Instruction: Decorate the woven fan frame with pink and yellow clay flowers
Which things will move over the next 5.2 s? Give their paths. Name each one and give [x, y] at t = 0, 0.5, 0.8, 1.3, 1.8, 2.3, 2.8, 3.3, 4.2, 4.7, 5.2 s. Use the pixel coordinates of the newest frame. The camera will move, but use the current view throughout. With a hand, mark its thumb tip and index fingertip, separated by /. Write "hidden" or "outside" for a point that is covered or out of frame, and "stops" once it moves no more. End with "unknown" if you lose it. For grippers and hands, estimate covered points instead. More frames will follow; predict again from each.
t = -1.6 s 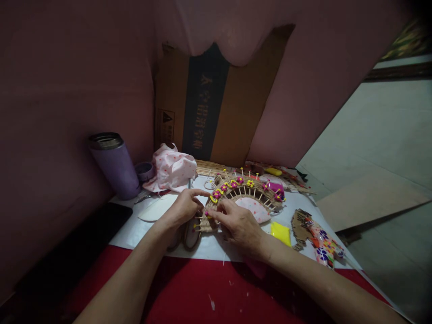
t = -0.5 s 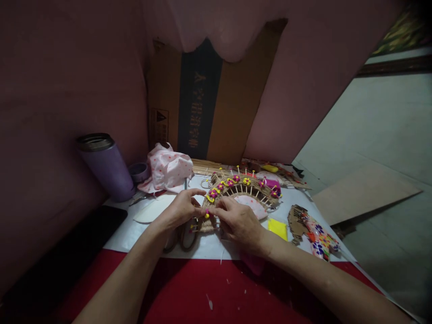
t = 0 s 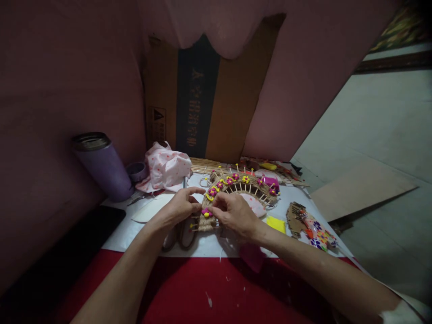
left hand: [203, 208]/[207, 193] [201, 209]/[208, 193] [201, 209]/[208, 193] [203, 209]/[209, 195] [203, 207]/[208, 194] [201, 207]/[208, 195] [201, 207]/[208, 195] [197, 196]/[199, 188] [213, 186]/[214, 186] [215, 194]/[210, 204] [213, 198]/[209, 201]
right hand: [211, 207]/[214, 211] [208, 210]/[210, 211] [208, 210]/[210, 211] [207, 211]/[205, 210] [216, 213]/[206, 215] [220, 218]/[207, 212] [220, 219]/[211, 214] [236, 205]/[229, 204] [205, 200]/[207, 197] [212, 199]/[211, 201] [219, 196]/[218, 199]

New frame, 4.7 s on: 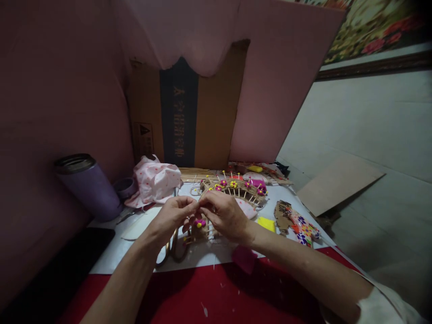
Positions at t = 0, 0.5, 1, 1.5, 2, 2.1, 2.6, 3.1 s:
left hand: [203, 203]/[200, 213] [201, 207]/[197, 210] [205, 207]/[206, 205] [201, 204]/[202, 205] [204, 208]/[202, 207] [204, 208]/[200, 208] [201, 201]/[199, 207] [204, 203]/[194, 216]
right hand: [201, 208]/[200, 210] [207, 205]/[206, 208] [207, 205]/[206, 204] [209, 203]/[203, 205] [209, 205]/[203, 206] [209, 205]/[204, 207] [206, 209]/[206, 209] [204, 213]/[200, 210]

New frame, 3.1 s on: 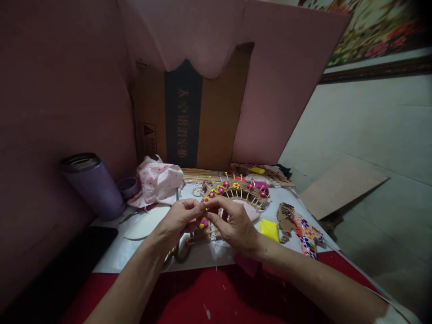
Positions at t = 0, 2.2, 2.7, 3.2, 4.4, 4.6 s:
left hand: [208, 203]/[197, 217] [194, 209]/[193, 202] [194, 208]/[193, 202] unknown
right hand: [208, 213]/[204, 210] [213, 239]/[206, 237] [213, 239]/[204, 236] [214, 238]/[207, 233] stops

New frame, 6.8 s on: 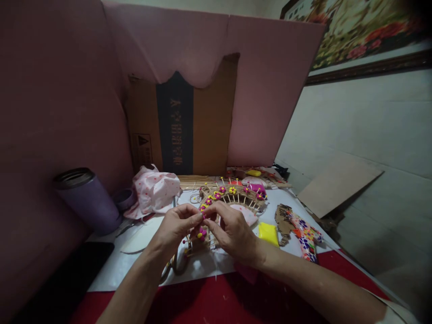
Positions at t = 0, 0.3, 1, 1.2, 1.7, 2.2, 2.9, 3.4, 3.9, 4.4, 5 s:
left hand: [205, 215]/[202, 219] [207, 220]/[204, 219] [200, 209]/[201, 214] [204, 215]/[203, 213] [202, 214]/[199, 213] [201, 232]/[201, 232] [200, 239]/[202, 239] [197, 235]/[197, 237] [187, 230]/[184, 220] [194, 225]/[191, 228] [208, 228]/[205, 220]
right hand: [208, 221]/[204, 220] [211, 221]/[205, 223] [218, 214]/[213, 215] [222, 222]/[215, 219] [225, 224]/[224, 226] [215, 231]/[216, 231] [216, 234]/[215, 237] [217, 235]/[215, 237] [217, 235]/[215, 238] [216, 233]/[215, 237] [218, 229]/[217, 231]

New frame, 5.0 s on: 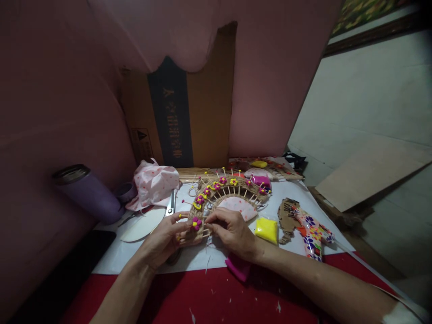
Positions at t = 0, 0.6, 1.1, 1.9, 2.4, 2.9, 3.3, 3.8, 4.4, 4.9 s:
left hand: [197, 224]/[196, 215] [197, 223]/[197, 215] [198, 224]/[197, 215] [199, 225]/[198, 216] [190, 216]/[195, 214] [184, 215]/[188, 214] [176, 207]/[187, 209] [194, 231]/[190, 209] [199, 232]/[190, 207] [190, 219]/[192, 210]
right hand: [208, 225]/[206, 227] [208, 225]/[206, 228] [208, 225]/[206, 227] [208, 224]/[206, 227] [212, 215]/[213, 220] [216, 227]/[217, 233] [235, 233]/[236, 238] [239, 236]/[233, 237] stops

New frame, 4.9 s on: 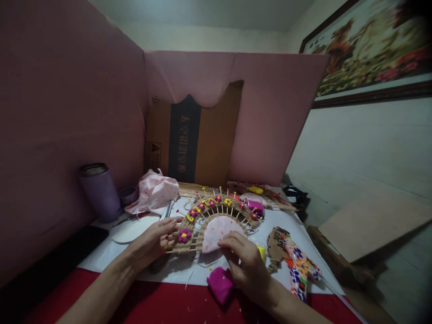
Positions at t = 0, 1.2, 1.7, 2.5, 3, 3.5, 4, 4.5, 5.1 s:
woven fan frame with clay flowers: [219, 219] [221, 217] [221, 215] [219, 208] [215, 196] [217, 198] [223, 201] [229, 192] [231, 191]
left hand: [182, 225]/[186, 219] [193, 220]/[189, 219] [196, 213]/[194, 211] [189, 213]/[188, 211] [182, 209]/[184, 197] [181, 210]/[183, 199] [173, 197]/[186, 203] [186, 214]/[186, 217] [193, 216]/[191, 232]
right hand: [223, 248]/[217, 248] [219, 253]/[220, 258] [220, 253]/[217, 256] [229, 237]/[225, 235] [248, 221]/[249, 216] [247, 215]/[249, 229] [242, 219]/[249, 228] [250, 214]/[258, 228] [250, 215]/[256, 225]

